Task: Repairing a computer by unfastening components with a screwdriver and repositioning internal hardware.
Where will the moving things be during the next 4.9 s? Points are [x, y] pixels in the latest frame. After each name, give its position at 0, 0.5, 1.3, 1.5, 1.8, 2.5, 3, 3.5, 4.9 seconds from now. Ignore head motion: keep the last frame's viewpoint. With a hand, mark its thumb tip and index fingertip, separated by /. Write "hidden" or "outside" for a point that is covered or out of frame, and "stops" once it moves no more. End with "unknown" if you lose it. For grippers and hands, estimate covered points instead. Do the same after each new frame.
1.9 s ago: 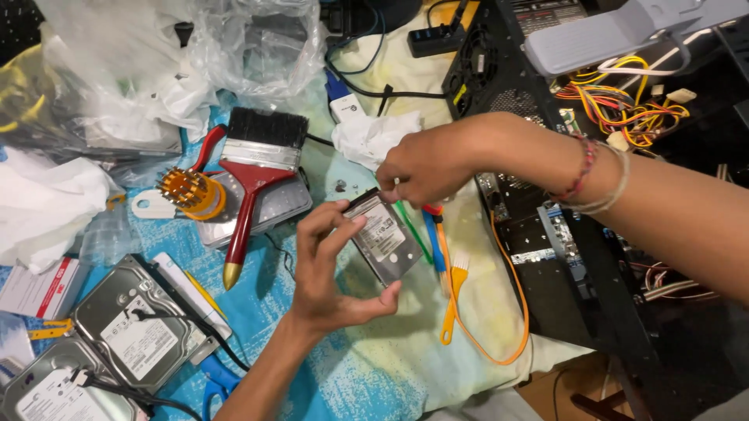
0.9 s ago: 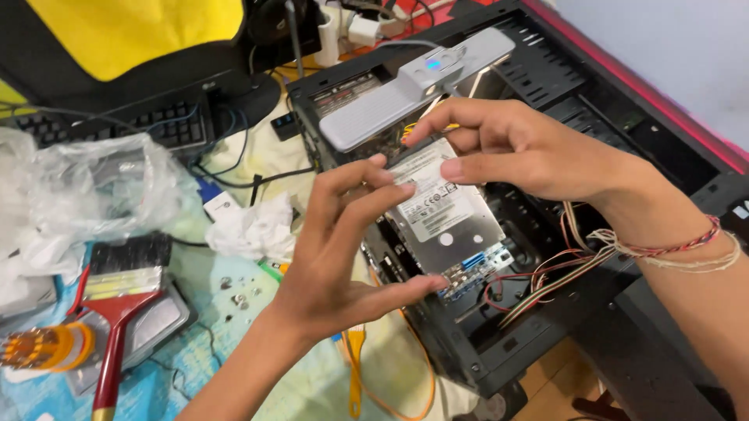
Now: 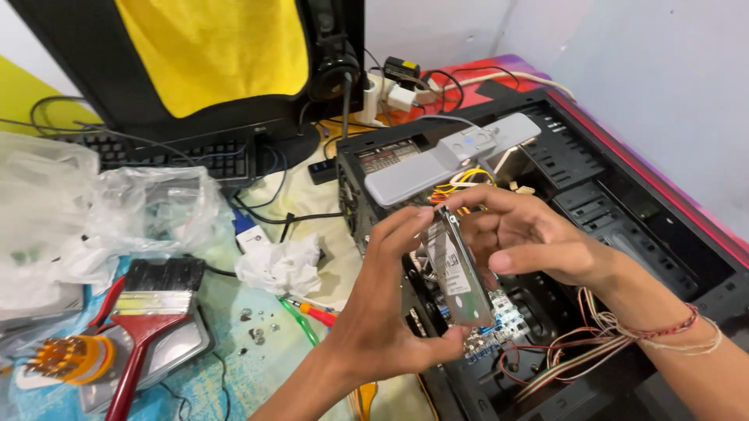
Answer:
small laptop hard drive: [459, 269] [322, 311] [233, 398] [230, 397] [230, 392] [228, 399] stops
round-head silver screw: hidden hidden [273, 327] [273, 327] [273, 327] [273, 327] [273, 334] [272, 344] [272, 344]
left hand: [461, 328]/[431, 216] [329, 374]/[289, 259] outside/[207, 356] outside/[210, 354] outside/[210, 354] outside/[212, 353] stops
right hand: [493, 264]/[440, 211] [354, 313]/[318, 254] [270, 314]/[262, 316] [275, 315]/[264, 313] [277, 315]/[260, 311] [285, 316]/[255, 310] [286, 325]/[276, 334] [285, 323]/[252, 312] [283, 332]/[245, 339]

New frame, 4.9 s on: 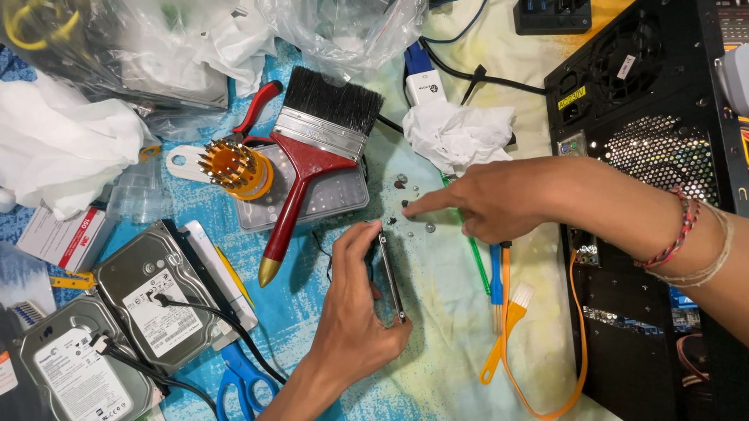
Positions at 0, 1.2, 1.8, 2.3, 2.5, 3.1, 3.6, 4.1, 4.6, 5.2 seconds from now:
small laptop hard drive: [391, 276] [391, 277] [390, 276] [391, 276] [400, 282] [412, 282] [410, 273] [411, 281] [413, 285] [416, 286]
left hand: [403, 319]/[382, 224] [402, 321]/[382, 224] [403, 320]/[381, 223] [403, 319]/[382, 223] [406, 326]/[390, 230] [433, 335]/[389, 225] [425, 326]/[382, 231] [428, 331]/[386, 239] [428, 332]/[391, 244] [433, 334]/[395, 245]
right hand: [470, 228]/[407, 213] [462, 262]/[407, 228] [467, 239]/[437, 204] [465, 227]/[441, 197] [473, 219]/[478, 215] [461, 239]/[470, 238] [465, 200]/[456, 202] [433, 200]/[433, 195] [465, 182]/[473, 172] [459, 199]/[468, 189]

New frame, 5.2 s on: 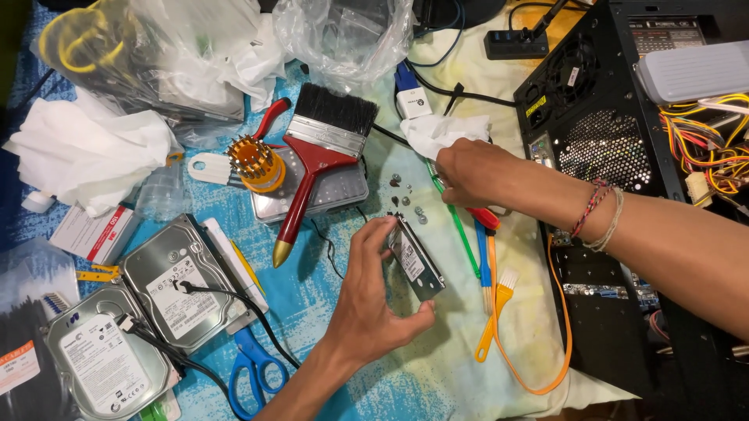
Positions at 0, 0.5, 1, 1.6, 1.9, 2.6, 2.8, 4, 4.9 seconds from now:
small laptop hard drive: [415, 257] [420, 264] [419, 268] [422, 274] stops
red and yellow screwdriver: [480, 214] [488, 218] [464, 245] [406, 270] [404, 266] [410, 251] stops
left hand: [432, 300]/[396, 221] [427, 302]/[410, 233] [446, 289]/[408, 232] [399, 259]/[408, 240] stops
right hand: [449, 195]/[456, 188] [449, 211]/[455, 200] [426, 228]/[432, 223] [417, 222]/[411, 219] [416, 231]/[410, 221] [424, 232]/[415, 224] [424, 231]/[416, 225] [427, 234]/[411, 226] [432, 224]/[406, 219]

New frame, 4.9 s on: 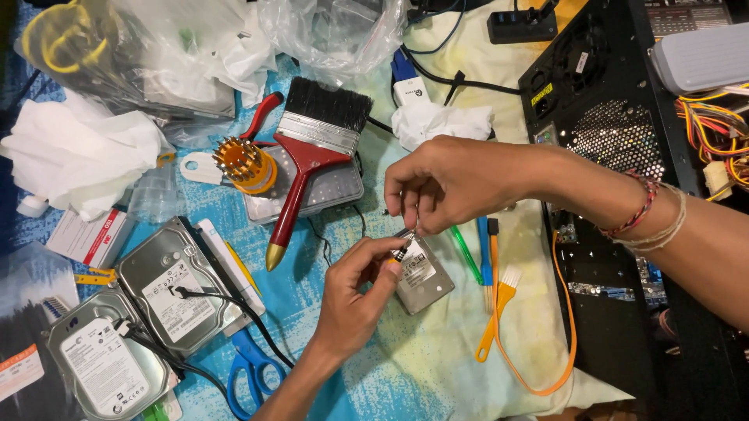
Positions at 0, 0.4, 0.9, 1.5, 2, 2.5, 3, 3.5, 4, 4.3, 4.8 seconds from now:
small laptop hard drive: [419, 274] [419, 274] [419, 274] [421, 278] [423, 294] [470, 300] outside outside outside outside outside
red and yellow screwdriver: [396, 258] [392, 259] [441, 268] [538, 259] [631, 258] [648, 284] [727, 265] outside outside outside outside
tiny metal screw: [413, 234] [407, 225] [413, 221] [510, 196] hidden hidden hidden outside outside outside outside
left hand: [396, 264]/[406, 243] [392, 259]/[401, 236] [437, 264]/[425, 235] [408, 304]/[432, 241] [421, 284]/[431, 258] [461, 298]/[471, 284] [713, 197]/[736, 185] outside outside outside outside
right hand: [426, 226]/[400, 221] [429, 220]/[408, 213] [451, 303]/[462, 290] [548, 273]/[564, 288] [631, 279]/[662, 290] [650, 309]/[689, 319] [723, 282]/[742, 324] outside outside outside outside

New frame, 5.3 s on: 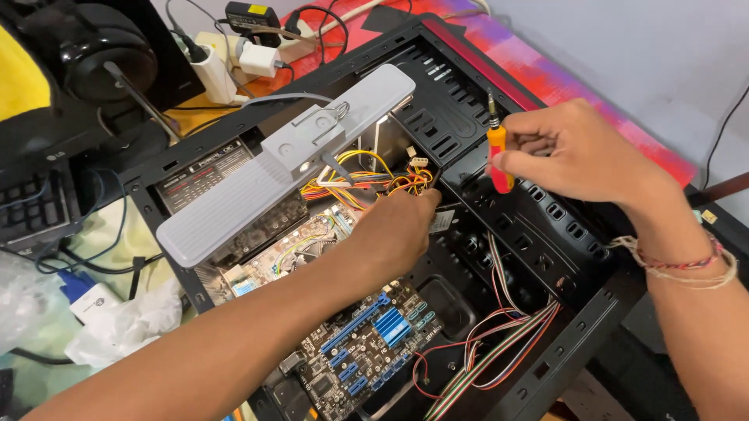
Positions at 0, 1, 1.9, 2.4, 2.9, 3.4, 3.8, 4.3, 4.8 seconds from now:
small laptop hard drive: [440, 218] [440, 208] [432, 237] [417, 236] [453, 234] [459, 249] [458, 251] [459, 255] [455, 260]
red and yellow screwdriver: [497, 146] [525, 155] [492, 194] [465, 195] [540, 188] [537, 201] [537, 205] stops
grey clip-on LED lamp: [290, 161] [290, 161] [290, 161] [290, 161] [320, 143] [400, 113] [423, 109] [408, 160] [380, 231]
tiny metal screw: [489, 91] [522, 102] [468, 147] hidden hidden hidden hidden hidden hidden
left hand: [406, 227]/[419, 221] [438, 213]/[431, 216] [402, 243]/[399, 239] [381, 240]/[383, 237] [295, 186]/[305, 120] [386, 144]/[385, 95] [417, 150]/[399, 89] [405, 218]/[380, 159] [408, 293]/[363, 230]
right hand: [501, 160]/[542, 169] [524, 165]/[536, 184] [501, 206]/[494, 221] [437, 235]/[459, 218] [491, 216]/[530, 220] [489, 233]/[532, 236] [488, 235]/[530, 237] [486, 239]/[521, 240] [488, 240]/[525, 244]

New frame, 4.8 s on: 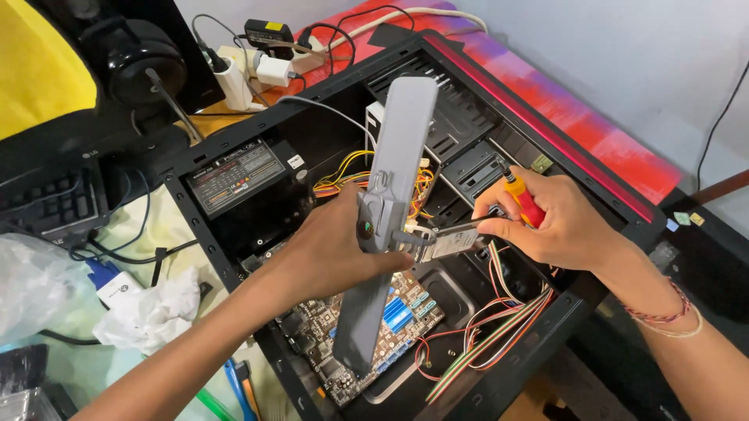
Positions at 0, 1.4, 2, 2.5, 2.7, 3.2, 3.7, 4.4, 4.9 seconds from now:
grey clip-on LED lamp: [384, 213] [325, 223] [313, 285] [324, 325] [318, 335] [298, 333] [263, 387] [263, 301] [305, 322]
left hand: [408, 265]/[368, 215] [351, 296]/[314, 238] [330, 372]/[297, 320] [316, 406]/[336, 345] [311, 406]/[321, 352] [313, 382]/[325, 338] [223, 387]/[313, 373] [270, 337]/[308, 318] [303, 384]/[334, 350]
right hand: [479, 223]/[512, 225] [479, 229]/[520, 220] [480, 228]/[480, 218] [481, 229]/[524, 223] [479, 229]/[481, 219] [478, 229]/[480, 221] [477, 232]/[505, 227] [479, 230]/[522, 222] [478, 230]/[480, 221]

